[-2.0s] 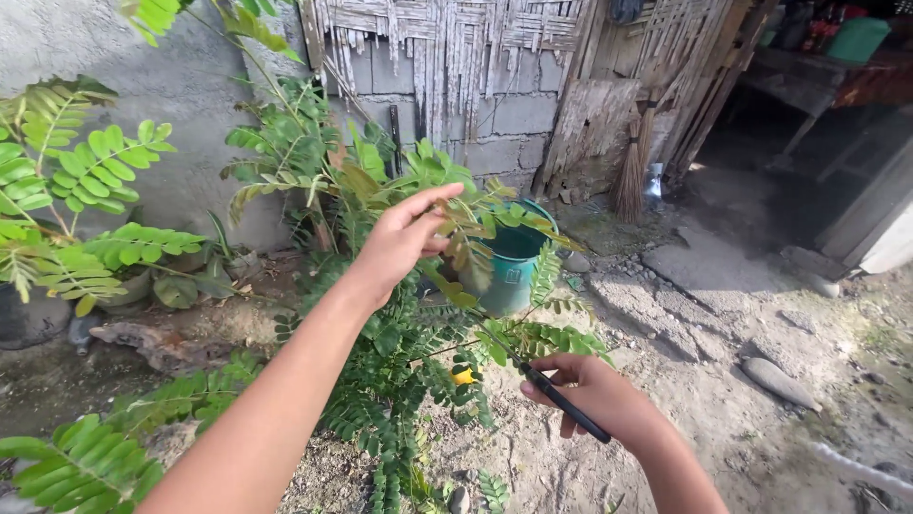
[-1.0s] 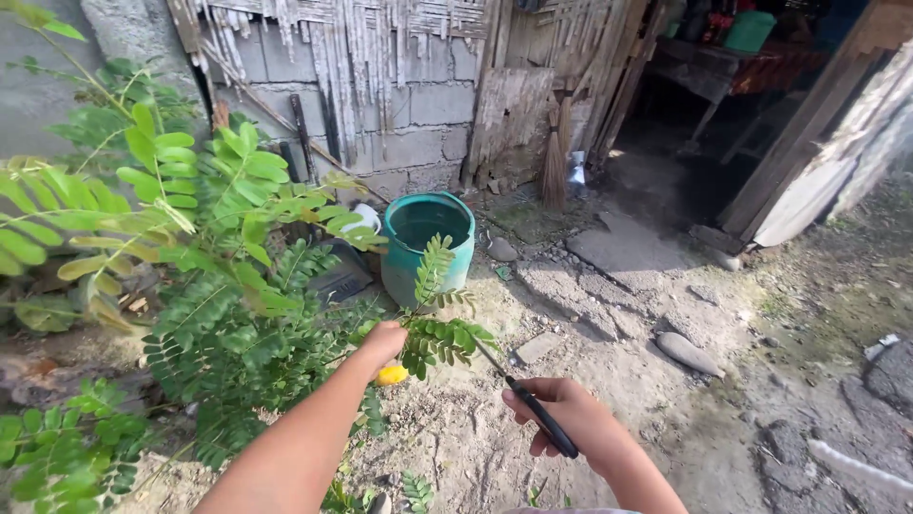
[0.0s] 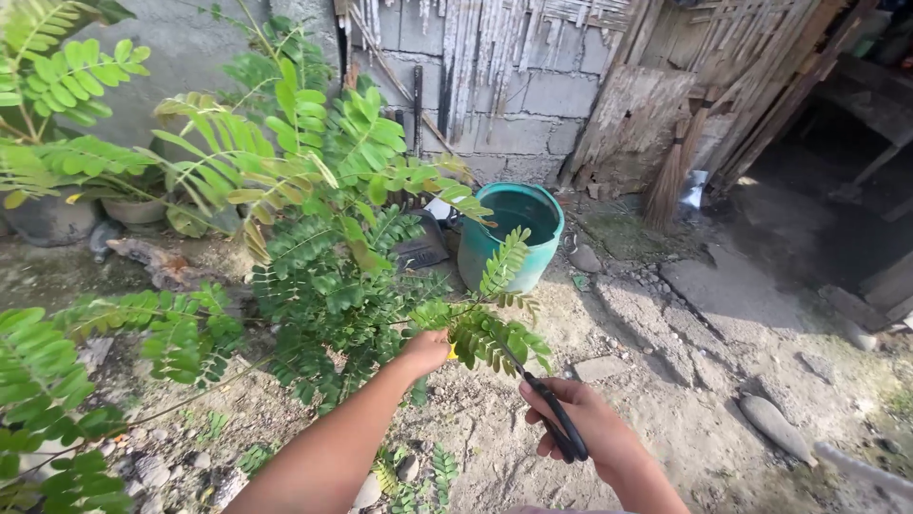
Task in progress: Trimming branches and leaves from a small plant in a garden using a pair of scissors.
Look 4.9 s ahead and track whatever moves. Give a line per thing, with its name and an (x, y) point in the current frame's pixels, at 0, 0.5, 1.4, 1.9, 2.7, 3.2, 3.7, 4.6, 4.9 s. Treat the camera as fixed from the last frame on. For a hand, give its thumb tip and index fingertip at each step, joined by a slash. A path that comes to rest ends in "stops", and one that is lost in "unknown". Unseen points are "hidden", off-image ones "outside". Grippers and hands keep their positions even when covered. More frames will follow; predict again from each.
black-handled scissors: (542, 394) (413, 412) (164, 464) (142, 467) (164, 482) (204, 458) (210, 456) (259, 450) (240, 452)
left hand: (444, 349)/(446, 329) (207, 434)/(203, 418) (52, 461)/(60, 454) (65, 451)/(94, 432) (74, 461)/(113, 439) (99, 406)/(121, 391) (112, 344)/(119, 341) (180, 418)/(189, 416) (176, 407)/(186, 406)
right hand: (526, 385)/(524, 395) (384, 394)/(392, 409) (128, 482)/(160, 466) (103, 499)/(142, 471) outside/(179, 481) (179, 481)/(206, 467) (176, 471)/(221, 460) (235, 440)/(259, 456) (214, 432)/(237, 456)

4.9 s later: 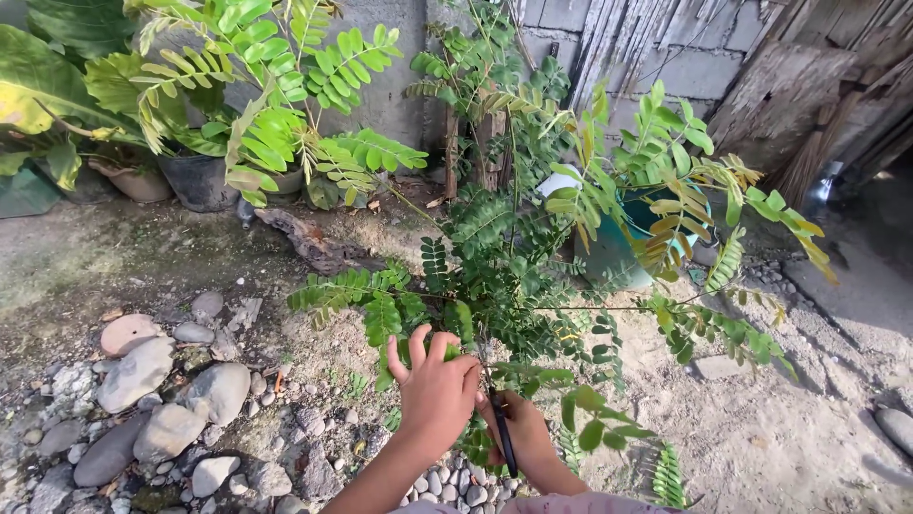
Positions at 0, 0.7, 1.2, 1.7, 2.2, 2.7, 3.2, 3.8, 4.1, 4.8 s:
black-handled scissors: (498, 414) (534, 466) (507, 412) (489, 335) (481, 326) (483, 332) (495, 340) (626, 421) (662, 390) outside
left hand: (476, 370)/(476, 369) (409, 351)/(411, 354) (416, 332)/(414, 341) (415, 322)/(412, 335) (416, 334)/(419, 340) (419, 350)/(422, 358) (410, 345)/(414, 352) (328, 241)/(340, 236) (495, 221)/(504, 213) (813, 209)/(770, 184)
right hand: (479, 394)/(487, 416) (512, 434)/(509, 439) (503, 377)/(492, 378) (487, 310)/(479, 334) (482, 297)/(474, 320) (491, 304)/(476, 329) (488, 313)/(482, 332) (631, 399)/(610, 414) (667, 370)/(640, 382) outside/(900, 393)

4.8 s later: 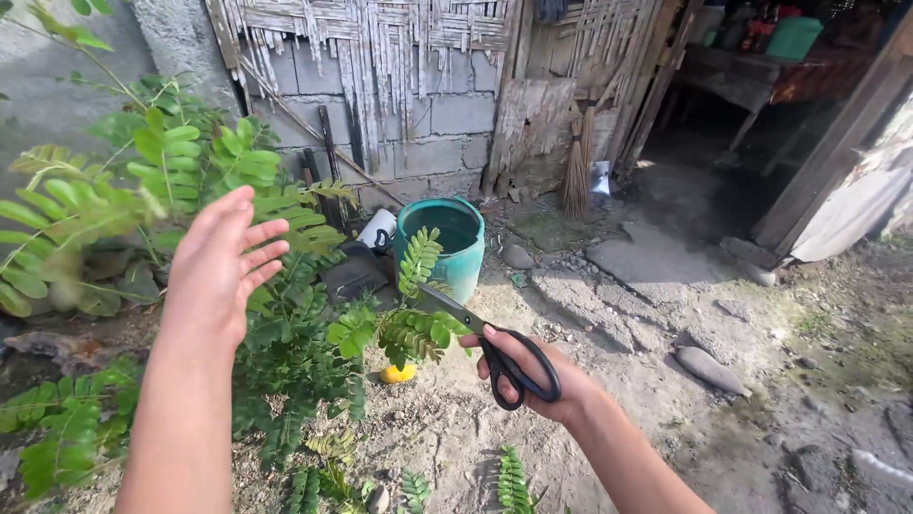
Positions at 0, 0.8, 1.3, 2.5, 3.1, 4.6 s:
black-handled scissors: (495, 347) (439, 310) (406, 304) (468, 303) (432, 310) (369, 311)
left hand: (246, 207)/(252, 191) (268, 201)/(240, 163) (267, 202)/(248, 181) (269, 350)/(265, 341) (199, 355)/(204, 351) (221, 289)/(243, 275)
right hand: (490, 328)/(466, 343) (434, 289)/(411, 305) (393, 287)/(376, 300) (462, 296)/(440, 317) (436, 300)/(405, 331) (329, 325)/(341, 316)

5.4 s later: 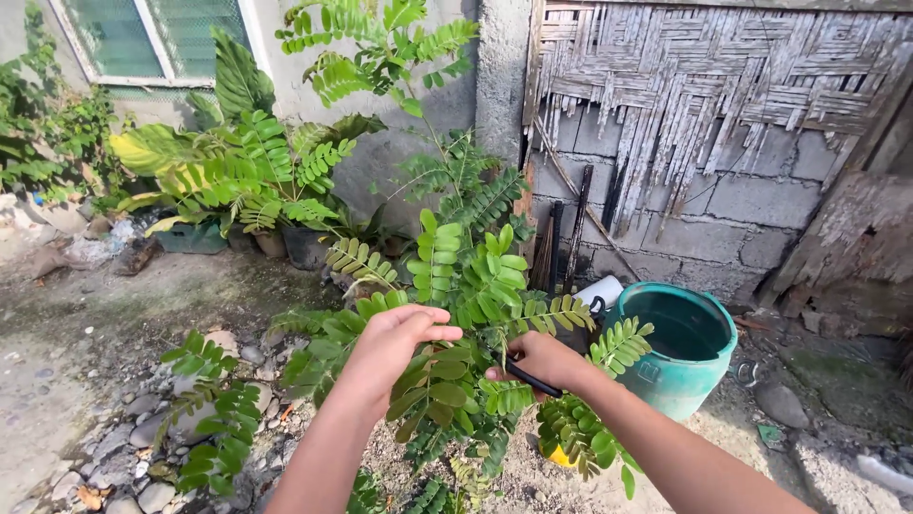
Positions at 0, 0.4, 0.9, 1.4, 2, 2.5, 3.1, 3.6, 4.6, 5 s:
black-handled scissors: (524, 376) (528, 385) (512, 391) (526, 386) (563, 391) (559, 360) (532, 354) (527, 367) (513, 359) (507, 385)
left hand: (428, 314)/(447, 315) (438, 318)/(449, 313) (420, 335)/(420, 314) (436, 352)/(440, 354) (433, 333)/(437, 321) (441, 325)/(445, 318) (466, 348)/(467, 347) (480, 369)/(475, 367) (461, 357)/(432, 316) (413, 291)/(399, 261)
right hand: (485, 375)/(507, 376) (489, 386)/(512, 386) (479, 389)/(492, 387) (495, 392)/(505, 390) (540, 403)/(541, 380) (531, 386)/(538, 355) (516, 387)/(532, 347) (511, 396)/(530, 363) (485, 377)/(517, 351) (473, 390)/(497, 384)

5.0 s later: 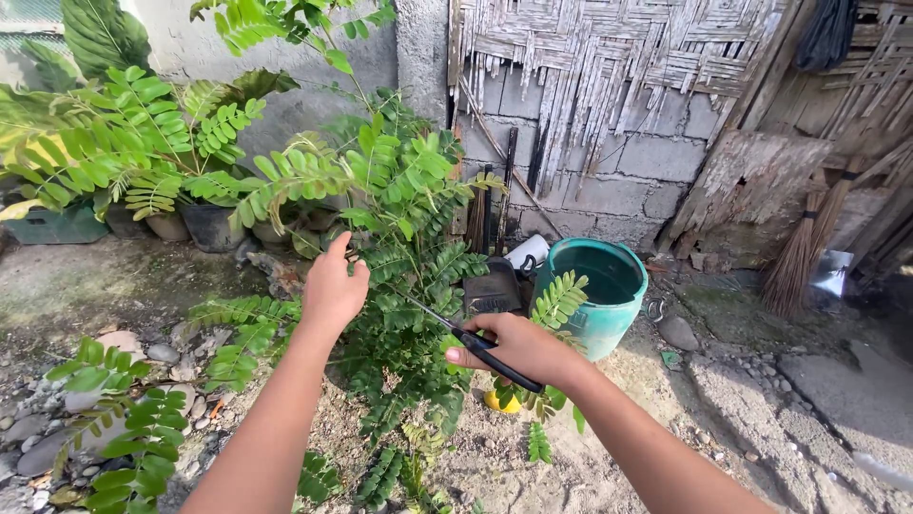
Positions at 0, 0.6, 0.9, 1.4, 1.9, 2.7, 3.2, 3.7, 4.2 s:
black-handled scissors: (476, 347) (453, 294) (434, 276) (423, 285) (472, 302) (487, 269) (479, 270) (484, 277) (509, 286)
left hand: (362, 265)/(342, 234) (365, 264)/(361, 235) (368, 281)/(366, 256) (372, 298)/(374, 282) (388, 281)/(382, 255) (409, 275)/(407, 257) (407, 289)/(409, 275) (406, 302)/(408, 288) (424, 314)/(415, 292)
right hand: (447, 357)/(464, 348) (421, 282)/(441, 310) (403, 264)/(432, 293) (386, 281)/(416, 293) (441, 297)/(458, 315) (457, 263)/(470, 288) (445, 269)/(478, 289) (452, 279)/(483, 299) (479, 285)/(498, 302)

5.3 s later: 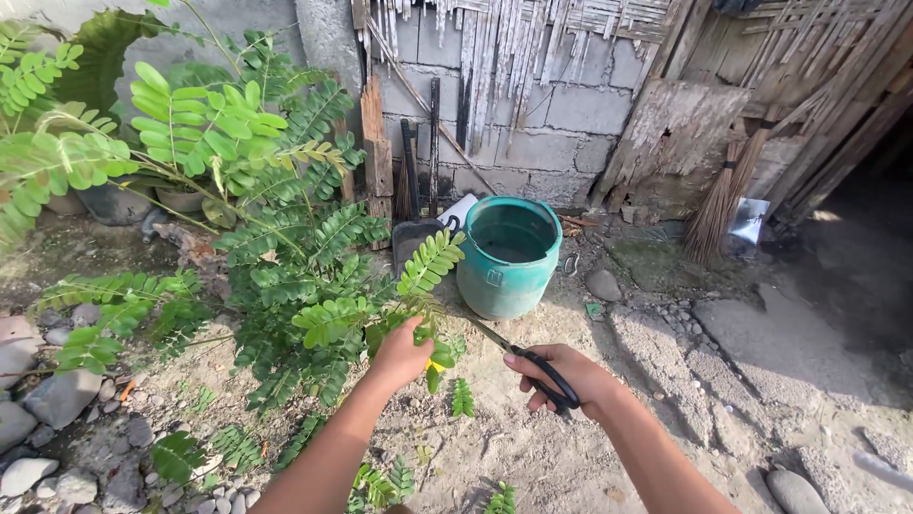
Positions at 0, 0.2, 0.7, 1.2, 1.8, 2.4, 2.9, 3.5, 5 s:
black-handled scissors: (528, 363) (529, 354) (496, 326) (473, 298) (405, 310) (411, 335) (397, 331) (398, 333) (400, 356)
left hand: (430, 341)/(418, 317) (428, 334)/(414, 307) (417, 319)/(414, 289) (359, 267)/(357, 275) (252, 335)/(262, 335) (285, 356)/(294, 354) (289, 357)/(299, 352) (291, 353)/(300, 348) (359, 338)/(369, 333)
right hand: (508, 358)/(520, 379) (506, 345)/(510, 357) (476, 317)/(484, 330) (460, 291)/(459, 300) (390, 309)/(400, 325) (389, 333)/(404, 350) (378, 310)/(384, 342) (378, 313)/(383, 343) (388, 347)/(385, 354)

